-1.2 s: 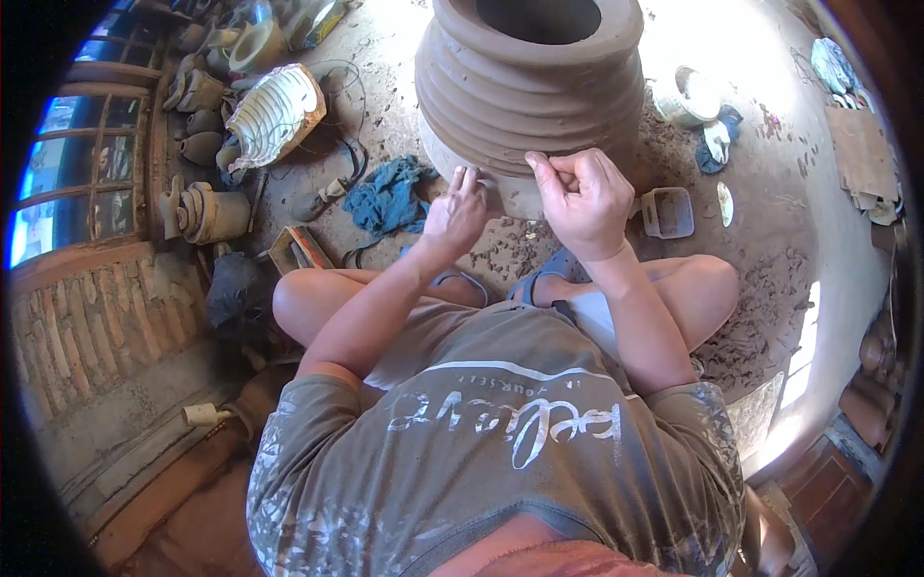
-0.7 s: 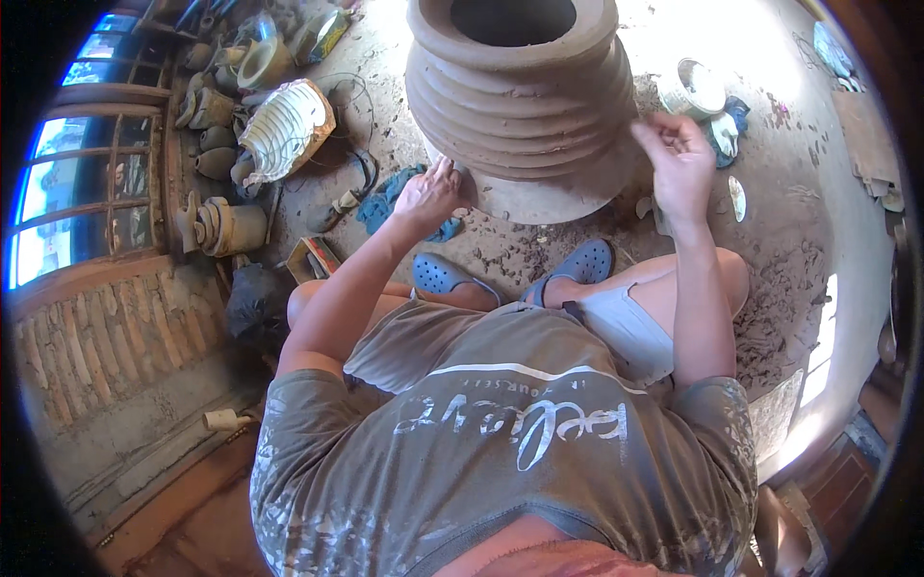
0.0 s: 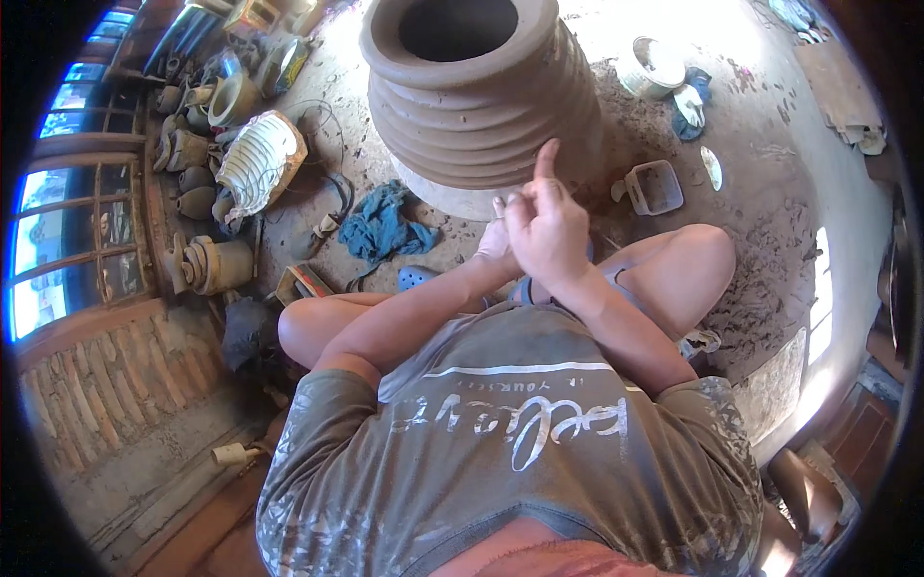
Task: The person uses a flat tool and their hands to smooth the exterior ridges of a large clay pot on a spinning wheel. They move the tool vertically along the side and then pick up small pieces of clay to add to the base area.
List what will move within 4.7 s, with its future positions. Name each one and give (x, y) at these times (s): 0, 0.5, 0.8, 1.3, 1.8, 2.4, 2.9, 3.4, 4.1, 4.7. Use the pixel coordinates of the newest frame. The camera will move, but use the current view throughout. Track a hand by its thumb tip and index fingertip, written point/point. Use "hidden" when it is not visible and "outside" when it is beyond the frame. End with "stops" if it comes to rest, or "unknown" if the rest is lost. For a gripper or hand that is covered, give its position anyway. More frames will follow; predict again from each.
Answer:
large ridged clay pot: (481, 89) (481, 89) (481, 89) (481, 89) (474, 76) (473, 79) (465, 82) (465, 78) (476, 76) (476, 76)
round pottery wheel: (474, 202) (474, 202) (474, 202) (474, 202) (505, 196) (507, 197) (506, 192) (504, 190) (486, 203) (486, 203)
thin flat scraping tool: hidden hidden (506, 222) (507, 226) (523, 186) (547, 121) (552, 117) (518, 157) (483, 199) (506, 224)
left hand: (535, 236)/(532, 213) (527, 242)/(529, 222) (490, 211)/(491, 235) (506, 225)/(516, 246) (490, 217)/(464, 208) (500, 228)/(451, 196) (455, 226)/(429, 193) (455, 224)/(426, 192) (503, 215)/(494, 187) (484, 216)/(504, 261)
right hand: (516, 197)/(546, 137) (496, 221)/(494, 193) (517, 234)/(522, 227) (522, 249)/(516, 232) (573, 171)/(578, 158) (540, 127)/(549, 121) (538, 125)/(568, 120) (575, 97)/(570, 77) (512, 186)/(529, 121) (514, 263)/(509, 247)

